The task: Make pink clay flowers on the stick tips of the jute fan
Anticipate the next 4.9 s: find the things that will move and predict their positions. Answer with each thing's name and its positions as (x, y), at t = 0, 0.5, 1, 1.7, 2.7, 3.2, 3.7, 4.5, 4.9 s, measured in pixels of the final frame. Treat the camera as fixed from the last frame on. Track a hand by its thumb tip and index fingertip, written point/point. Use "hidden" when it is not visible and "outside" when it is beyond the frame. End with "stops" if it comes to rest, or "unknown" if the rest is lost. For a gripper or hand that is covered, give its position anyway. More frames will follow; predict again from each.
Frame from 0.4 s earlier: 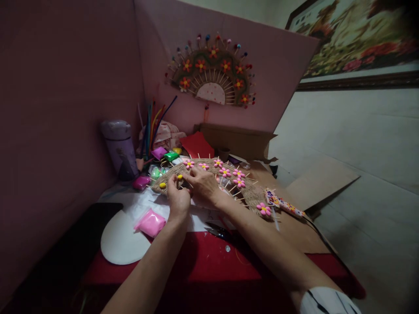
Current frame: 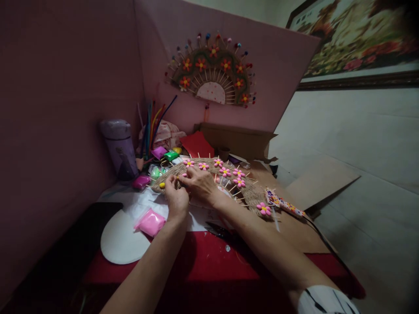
small pink clay lump: hidden hidden (199, 188) (206, 184) (208, 183) (210, 181) (209, 183) stops
left hand: (186, 188)/(177, 174) (185, 179)/(178, 174) (197, 171)/(202, 168) (208, 180)/(204, 181) (211, 186)/(203, 182) (213, 184)/(212, 184) (212, 182)/(211, 185) (211, 182)/(207, 184) (206, 185)/(206, 180)
right hand: (183, 185)/(182, 180) (195, 178)/(188, 174) (200, 189)/(200, 188) (208, 185)/(205, 186) (210, 187)/(209, 190) (211, 180)/(210, 180) (211, 181)/(208, 180) (209, 184)/(207, 181) (209, 183)/(211, 184)

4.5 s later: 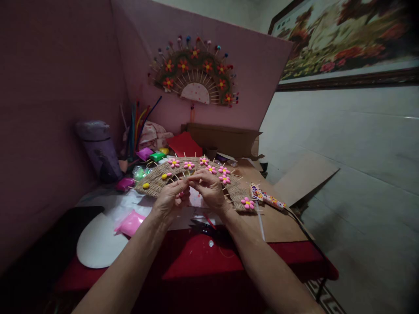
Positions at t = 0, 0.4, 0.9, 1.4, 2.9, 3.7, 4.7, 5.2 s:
left hand: (191, 180)/(189, 182) (188, 184)/(189, 179) (190, 180)/(190, 182) (191, 180)/(191, 183) (191, 180)/(190, 184) (191, 182)/(190, 183) (187, 181)/(184, 172) (191, 181)/(187, 180)

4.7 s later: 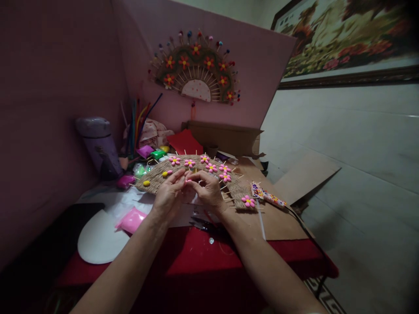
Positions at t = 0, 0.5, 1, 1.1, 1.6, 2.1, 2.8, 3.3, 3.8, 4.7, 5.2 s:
left hand: (188, 179)/(185, 170) (191, 178)/(187, 177) (191, 179)/(186, 176) (191, 179)/(186, 176) (190, 178)/(185, 176) (186, 178)/(182, 175) (186, 177)/(186, 175) (192, 176)/(190, 179) (194, 178)/(191, 184) (193, 177)/(187, 185) (192, 175)/(187, 184)
right hand: (188, 181)/(187, 182) (190, 179)/(189, 178) (189, 180)/(190, 182) (191, 179)/(193, 181) (189, 178)/(189, 180) (197, 174)/(199, 178) (192, 178)/(195, 176) (193, 177)/(192, 174) (190, 180)/(191, 179) (191, 180)/(189, 176) (190, 181)/(190, 176)

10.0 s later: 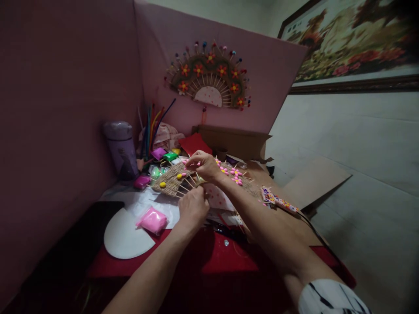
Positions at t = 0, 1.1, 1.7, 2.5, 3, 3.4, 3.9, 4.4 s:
small pink clay lump: hidden hidden hidden hidden hidden (200, 187) (209, 186) (211, 185)
pink clay petal: (185, 166) (179, 171) (182, 173) (182, 175) stops
left hand: (204, 195)/(205, 195) (206, 196)/(205, 196) (205, 197)/(205, 196) (206, 198)/(205, 197) (207, 195)/(207, 195) (203, 184)/(200, 176) (210, 180)/(210, 179) (215, 181)/(211, 187)
right hand: (186, 167)/(185, 167) (181, 170)/(179, 171) (187, 176)/(180, 173) (187, 180)/(181, 175) (202, 165)/(190, 157) (218, 175)/(212, 172) (211, 187)/(210, 185) (212, 187)/(210, 186)

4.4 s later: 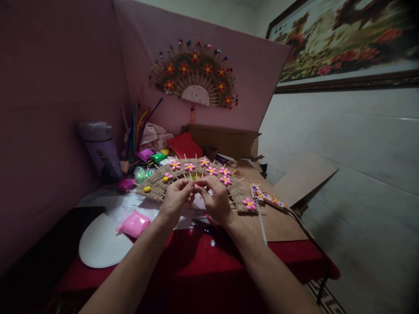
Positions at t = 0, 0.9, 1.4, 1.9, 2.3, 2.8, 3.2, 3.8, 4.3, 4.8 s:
small pink clay lump: (195, 186) (191, 184) hidden hidden hidden (189, 195) stops
pink clay petal: hidden (204, 178) (197, 185) (198, 185) (197, 184) (198, 185) (199, 185) (198, 185) (197, 185) (196, 187)
right hand: (196, 187)/(194, 186) (205, 177)/(205, 180) (199, 186)/(197, 183) (198, 186)/(196, 183) (197, 186)/(197, 184) (198, 186)/(199, 185) (199, 185)/(199, 185) (199, 185)/(199, 184) (197, 188)/(197, 184) (196, 188)/(198, 188)

